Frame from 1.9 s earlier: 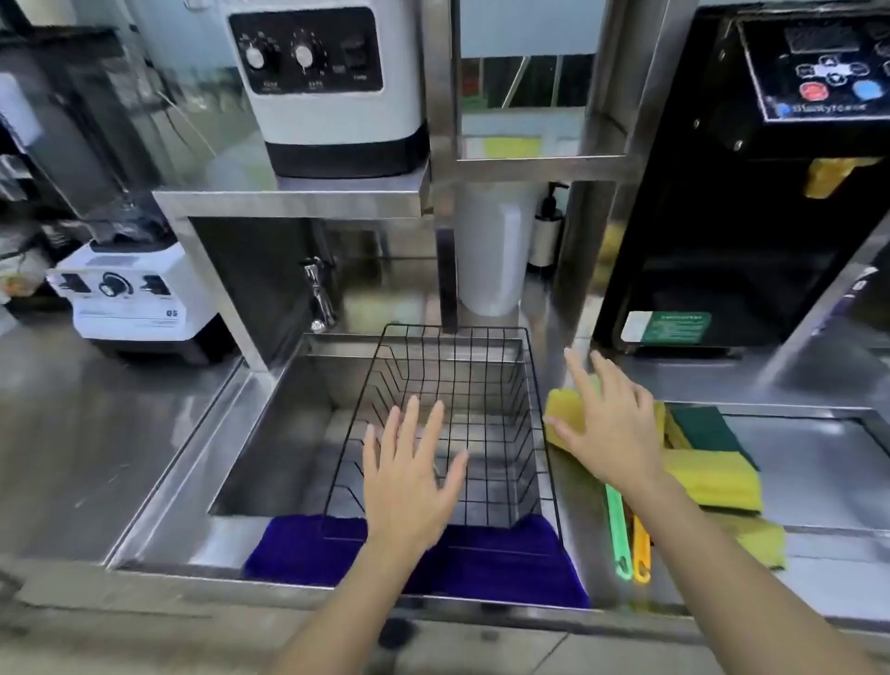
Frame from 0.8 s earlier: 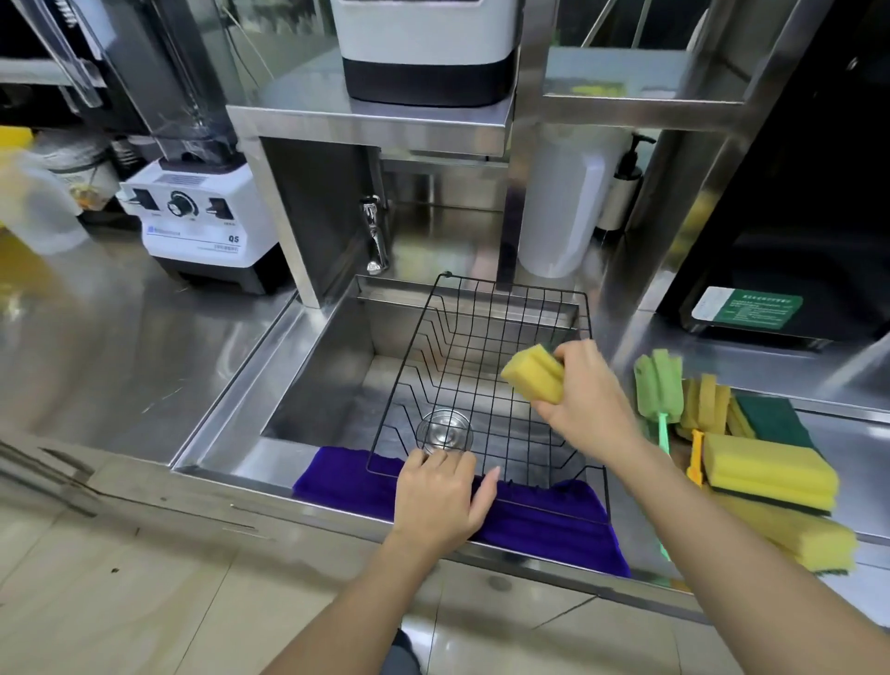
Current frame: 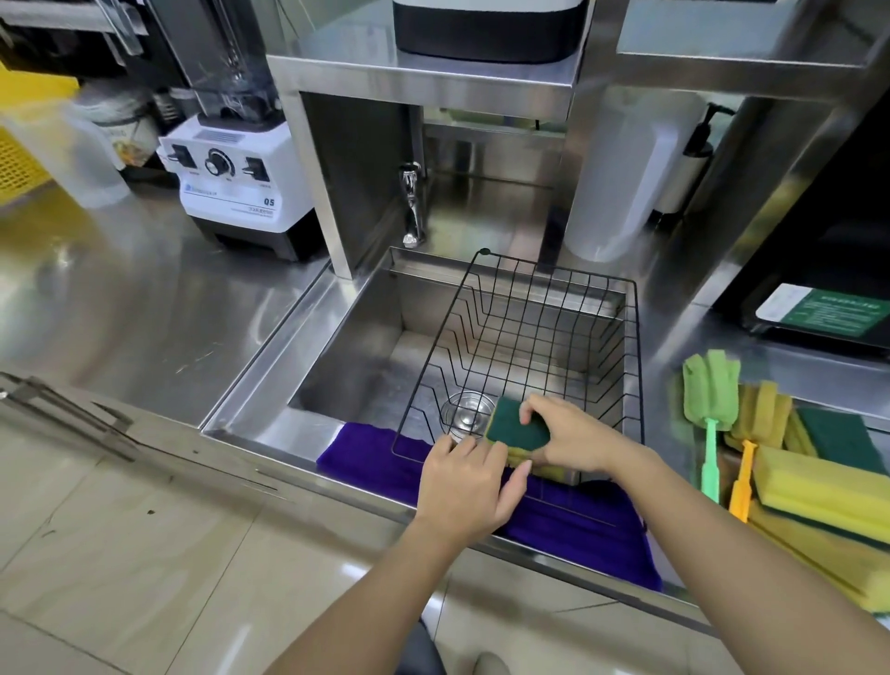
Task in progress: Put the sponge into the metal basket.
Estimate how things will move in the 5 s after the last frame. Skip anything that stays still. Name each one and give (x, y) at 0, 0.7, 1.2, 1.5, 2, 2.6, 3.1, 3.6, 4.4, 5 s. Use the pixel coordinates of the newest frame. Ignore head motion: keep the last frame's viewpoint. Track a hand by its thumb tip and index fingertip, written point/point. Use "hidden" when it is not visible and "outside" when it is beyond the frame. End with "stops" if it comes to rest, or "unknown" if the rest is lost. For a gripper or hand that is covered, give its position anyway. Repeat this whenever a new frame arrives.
yellow and green sponge: (519, 430) (471, 422) (478, 426) stops
yellow and green sponge: (823, 494) (823, 494) (823, 494) (823, 494) (804, 458) (715, 304) (529, 336) (488, 379) stops
yellow and green sponge: (832, 560) (832, 560) (832, 560) (832, 560) (832, 560) (832, 560) (832, 560) (832, 560) (832, 560) (792, 521)
left hand: (520, 454)/(491, 464) (521, 448)/(496, 452) (623, 501)/(580, 485) (655, 519)/(604, 504) (646, 518)/(599, 502) (536, 451)/(499, 459) (521, 446)/(491, 452) (521, 447)/(494, 451) (634, 523)/(583, 498) (670, 532)/(611, 511)
right hand: (524, 459)/(523, 423) (482, 438)/(464, 423) (567, 391)/(555, 380) (718, 413)/(719, 380) (785, 497)/(805, 438) (700, 313)/(734, 280) (547, 342)/(570, 307) (511, 389)/(515, 362) (622, 372)/(626, 360) (725, 509)/(766, 473)

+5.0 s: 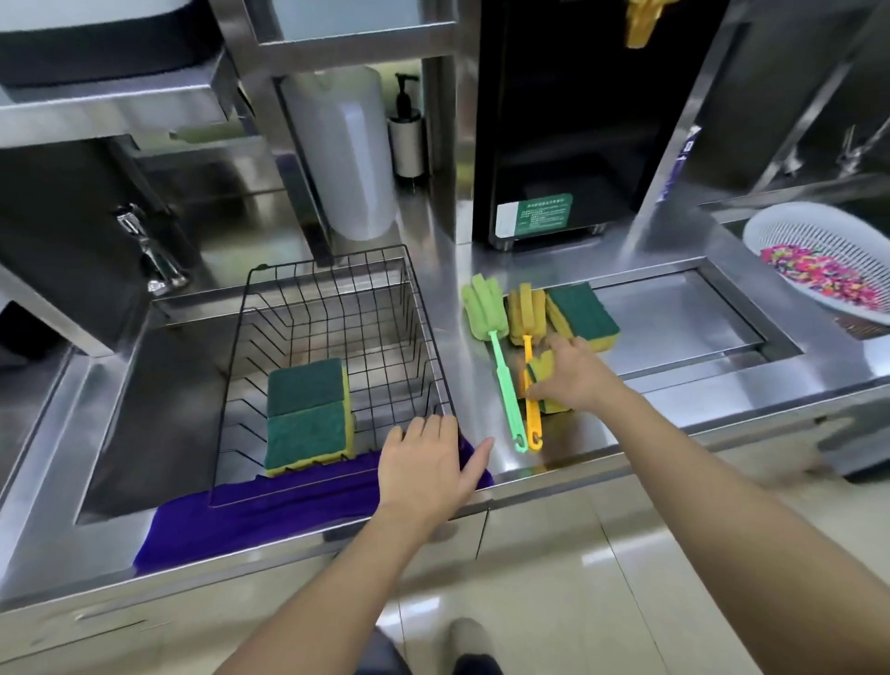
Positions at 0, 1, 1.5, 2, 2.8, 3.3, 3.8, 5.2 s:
yellow and green sponge: (548, 380) (339, 322) (304, 327) (301, 344) stops
yellow and green sponge: (581, 315) (581, 315) (581, 315) (581, 315) (581, 315) (569, 305) (592, 304) (297, 303)
left hand: (482, 435)/(443, 444) (367, 438)/(331, 448) (367, 438)/(335, 450) (365, 439)/(334, 454) (404, 439)/(369, 450) (481, 434)/(439, 444) (483, 435)/(442, 444) (353, 437)/(329, 456)
right hand: (523, 395)/(542, 353) (350, 307)/(366, 293) (312, 308)/(343, 308) (316, 336)/(337, 335) (351, 349)/(350, 335) (545, 298)/(570, 274) (570, 323)/(617, 315) (328, 309)/(314, 284)

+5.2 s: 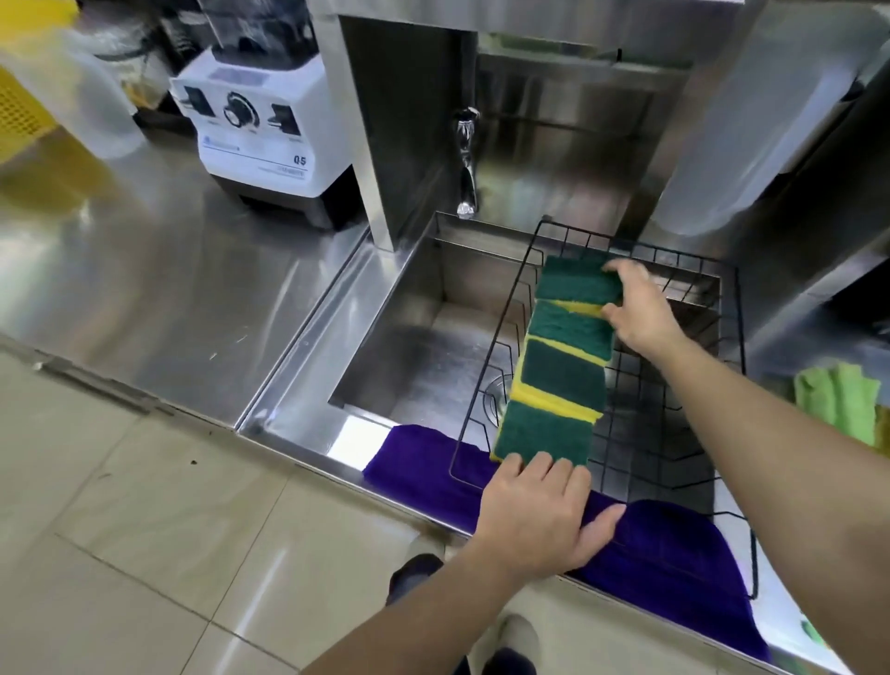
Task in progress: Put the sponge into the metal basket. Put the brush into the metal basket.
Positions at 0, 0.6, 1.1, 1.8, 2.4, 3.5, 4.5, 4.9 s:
green sponge brush: (839, 404) (839, 404) (839, 404) (826, 502) (848, 398) (620, 379) (637, 392) (637, 392)
left hand: (612, 491)/(564, 484) (609, 487)/(564, 484) (652, 518)/(592, 494) (736, 573)/(660, 526) (686, 514)/(617, 495) (649, 500)/(596, 494) (767, 568)/(686, 539) (780, 571)/(693, 533)
right hand: (610, 306)/(605, 268) (619, 323)/(596, 291) (687, 309)/(678, 287) (782, 434)/(853, 418) (829, 356)/(877, 339) (618, 369)/(642, 357) (864, 478)/outside (879, 505)/outside

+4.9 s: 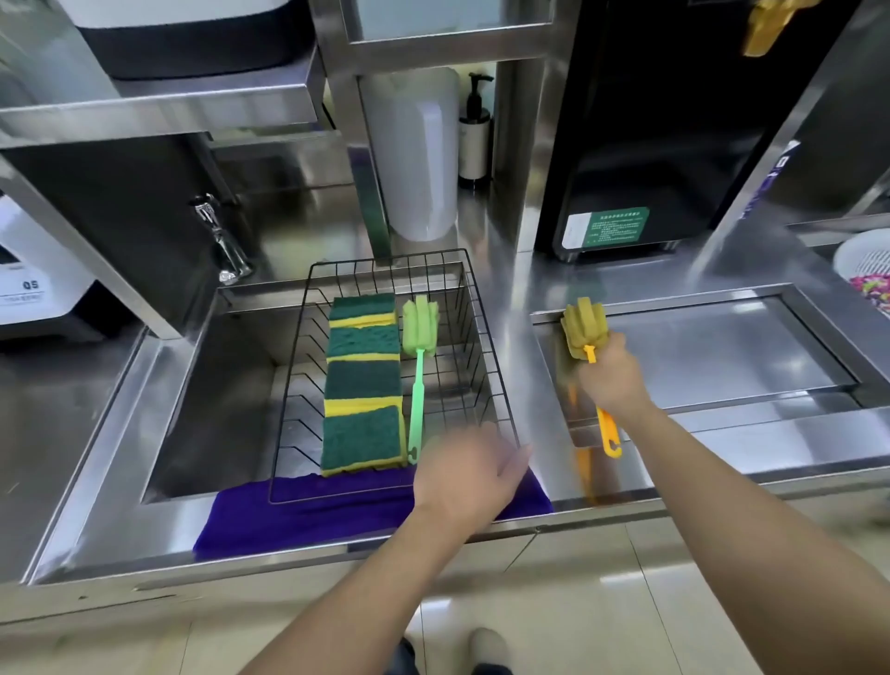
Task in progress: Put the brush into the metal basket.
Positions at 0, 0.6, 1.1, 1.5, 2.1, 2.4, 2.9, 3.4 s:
orange-handled yellow sponge brush: (594, 369) (463, 304) (441, 352) stops
left hand: (526, 440)/(488, 449) (471, 443)/(431, 459) (468, 443)/(435, 440) (470, 441)/(438, 444) (422, 401)/(436, 366) (431, 400)/(450, 367) (424, 406)/(425, 371) (422, 395)/(430, 362)
right hand: (592, 370)/(601, 352) (472, 304)/(484, 261) (450, 368)/(448, 320) (460, 369)/(449, 322) (461, 366)/(449, 315) (459, 368)/(442, 319) (461, 380)/(456, 374) (454, 378)/(453, 368)

